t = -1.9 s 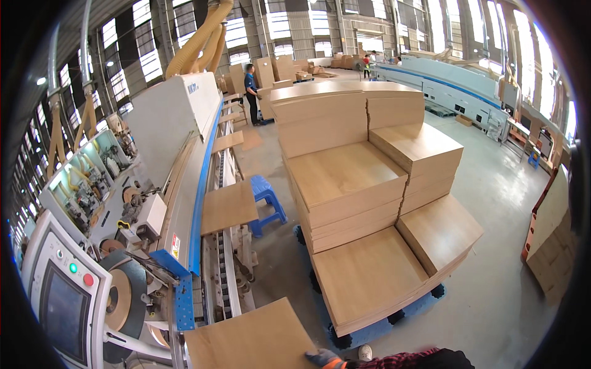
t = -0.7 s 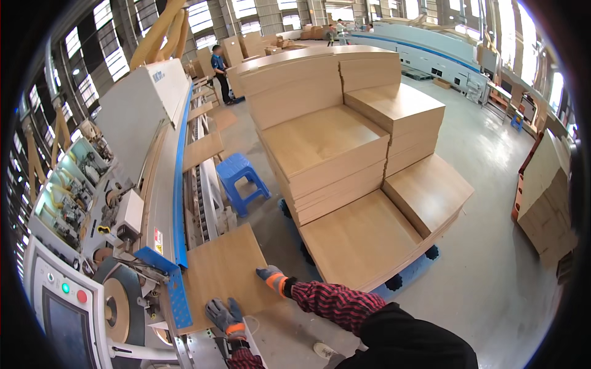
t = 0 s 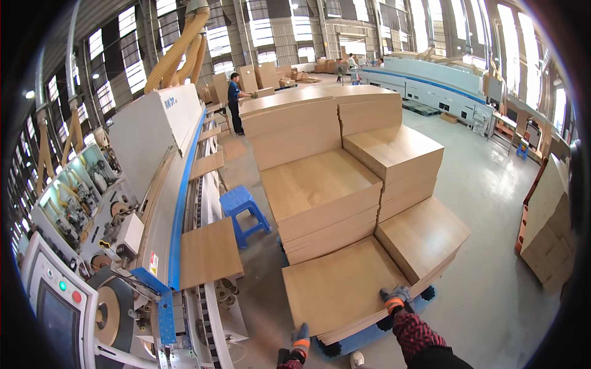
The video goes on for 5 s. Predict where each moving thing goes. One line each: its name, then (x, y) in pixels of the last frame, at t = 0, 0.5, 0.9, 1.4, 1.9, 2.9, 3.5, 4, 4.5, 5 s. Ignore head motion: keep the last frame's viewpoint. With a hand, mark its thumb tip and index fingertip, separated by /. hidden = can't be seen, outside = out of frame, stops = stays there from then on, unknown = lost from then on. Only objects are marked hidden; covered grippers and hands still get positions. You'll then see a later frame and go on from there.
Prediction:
light wood-grain panel: (342, 286) (262, 343) (214, 344) (197, 327) (206, 297) (196, 155) stops
light wood-grain panel: hidden (349, 283) (349, 283) (349, 283) (349, 283) (294, 326) (197, 344) (171, 323) (189, 290) (200, 223)
left hand: (301, 324)/(303, 328) outside outside (216, 365)/(198, 362) (207, 325)/(190, 323) outside outside (223, 359)/(204, 357) (209, 318)/(194, 317) (309, 327)/(303, 328)
right hand: (383, 290)/(400, 288) (327, 349)/(333, 354) (277, 365)/outside (257, 345)/(260, 351) (250, 303)/(257, 305) (357, 328)/(354, 330) (268, 368)/outside (258, 339)/(267, 340) (258, 300)/(263, 300) (388, 284)/(407, 280)

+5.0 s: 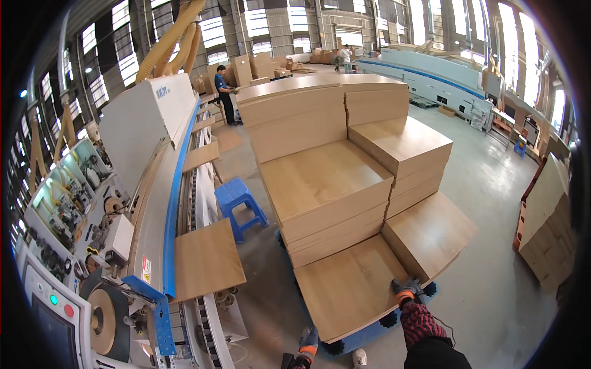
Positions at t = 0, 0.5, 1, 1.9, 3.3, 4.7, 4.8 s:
light wood-grain panel: (351, 285) (273, 344) (214, 351) (211, 308) (201, 168) stops
light wood-grain panel: hidden (355, 285) (355, 285) (355, 285) (267, 367) (211, 283) (211, 283)
left hand: (314, 329)/(307, 329) outside outside (215, 336)/(200, 336) outside (260, 334)/(247, 330) (307, 328)/(295, 325)
right hand: (394, 283)/(414, 278) (334, 347)/(338, 352) outside (250, 312)/(256, 315) (333, 354)/(343, 355) (314, 300)/(322, 295) (376, 284)/(383, 278)

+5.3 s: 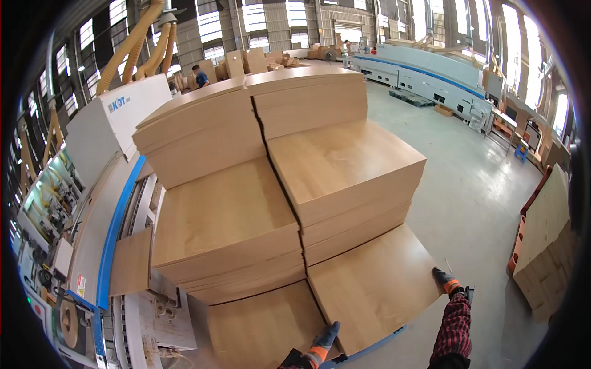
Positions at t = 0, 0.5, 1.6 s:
light wood-grain panel: (374, 286) (371, 302) outside
left hand: (335, 324)/(335, 324) (327, 330)/(320, 327) outside
right hand: (434, 269)/(435, 277) (431, 306)/(429, 313) outside

